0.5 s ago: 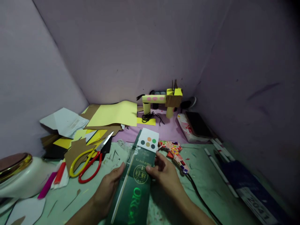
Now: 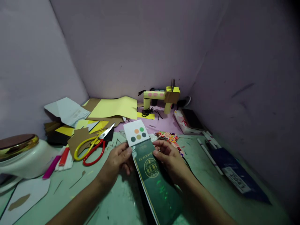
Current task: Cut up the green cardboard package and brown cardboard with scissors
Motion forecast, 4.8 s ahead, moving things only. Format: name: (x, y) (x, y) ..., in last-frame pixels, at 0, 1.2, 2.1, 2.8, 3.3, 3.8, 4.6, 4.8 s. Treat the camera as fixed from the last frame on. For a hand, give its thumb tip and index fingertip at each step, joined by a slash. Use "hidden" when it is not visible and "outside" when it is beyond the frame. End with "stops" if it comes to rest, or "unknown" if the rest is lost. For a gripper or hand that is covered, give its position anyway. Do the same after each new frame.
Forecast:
green cardboard strip with colour-dot flap: (151, 170) (132, 180) (136, 175) (137, 162) (145, 154) (146, 158) (146, 160) (146, 160)
green cardboard strip with barcode: hidden (143, 156) (147, 158) (155, 193) stops
left hand: (137, 150)/(136, 150) (127, 167)/(133, 165) (117, 155)/(114, 166) (120, 175)/(131, 154) (138, 174)/(128, 142) (142, 178)/(134, 147) (140, 180)/(130, 145) (138, 172)/(135, 145)
right hand: (150, 152)/(152, 145) (137, 194)/(142, 193) (151, 162)/(155, 161) (157, 172)/(153, 140) (150, 190)/(150, 141) (146, 188)/(149, 143) (150, 180)/(149, 147) (151, 182)/(150, 147)

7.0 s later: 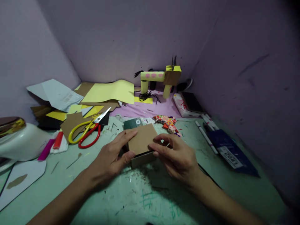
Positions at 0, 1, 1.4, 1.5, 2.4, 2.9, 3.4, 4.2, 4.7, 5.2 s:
green cardboard strip with colour-dot flap: (142, 140) (140, 144) (139, 143) (137, 142) (146, 143) (143, 147) (140, 139) (142, 134) stops
green cardboard strip with barcode: (142, 160) (133, 124) (128, 123) (126, 123) hidden hidden hidden hidden hidden hidden
left hand: (135, 151)/(139, 132) (137, 159)/(137, 132) (123, 140)/(128, 124) (121, 124)/(124, 118) (145, 142)/(144, 128) (143, 163)/(146, 127) (139, 148)/(138, 119) (132, 151)/(127, 112) (130, 148)/(130, 113) (128, 149)/(130, 116)
right hand: (157, 151)/(149, 147) (142, 165)/(139, 131) (141, 163)/(138, 138) (140, 162)/(137, 137) (140, 167)/(140, 140) (146, 170)/(140, 137) (160, 161)/(151, 114) (140, 165)/(152, 126) (138, 166)/(154, 126) (142, 161)/(154, 124)

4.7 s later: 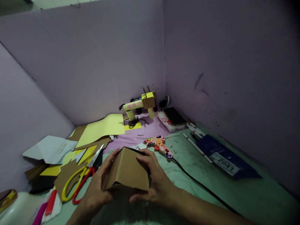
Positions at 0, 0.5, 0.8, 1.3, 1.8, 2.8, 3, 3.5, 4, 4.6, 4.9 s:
green cardboard strip with colour-dot flap: (127, 170) (128, 170) (128, 170) (130, 170) (131, 170) (122, 153) (122, 154) (109, 148) (106, 153) (109, 156) (109, 156)
green cardboard strip with barcode: hidden hidden hidden hidden hidden (131, 172) (134, 176) (137, 190) (145, 183) (148, 186) (149, 187)
left hand: (120, 190)/(117, 150) (120, 191)/(118, 152) (121, 190)/(118, 152) (124, 189)/(122, 153) (121, 179)/(120, 151) (114, 170)/(116, 154) (109, 165)/(111, 152) (100, 158)/(105, 153) (102, 164)/(96, 156) (104, 168)/(104, 166) unknown
right hand: (130, 210)/(137, 158) (131, 203)/(137, 157) (133, 199)/(137, 155) (132, 198)/(137, 150) (138, 175)/(135, 156) (149, 152)/(137, 151) (141, 167)/(141, 153) (145, 192)/(131, 163) (152, 179)/(139, 156) (145, 172)/(140, 156) (146, 172)/(141, 156)

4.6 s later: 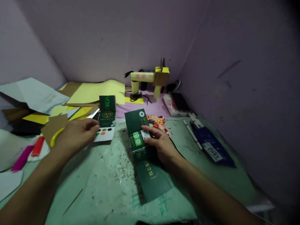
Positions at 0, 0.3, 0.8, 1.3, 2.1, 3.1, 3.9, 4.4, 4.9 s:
green cardboard strip with colour-dot flap: (107, 119) (107, 119) (104, 119) (116, 127) (137, 142) (130, 146) (134, 142) (133, 143) (125, 148)
right hand: (144, 141)/(142, 127) (145, 142)/(142, 127) (144, 139)/(142, 127) (143, 132)/(140, 128) (140, 138)/(141, 130) (135, 113)/(132, 122) (142, 112)/(142, 126) (141, 111)/(141, 126) (119, 145)/(118, 142)

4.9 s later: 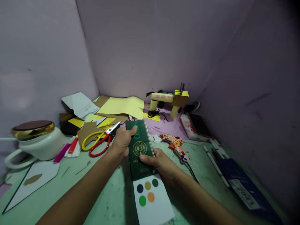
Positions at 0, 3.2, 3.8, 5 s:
green cardboard strip with colour-dot flap: (143, 162) (168, 148) (161, 187) (164, 181)
scissors with red and yellow handles: (104, 136) (104, 136) (104, 134) (106, 150)
left hand: (141, 126)/(138, 127) (148, 137)/(152, 138) (110, 147)/(112, 144) (115, 151)/(114, 146)
right hand: (139, 158)/(137, 154) (164, 147)/(154, 143) (164, 191)/(155, 181) (164, 177)/(159, 172)

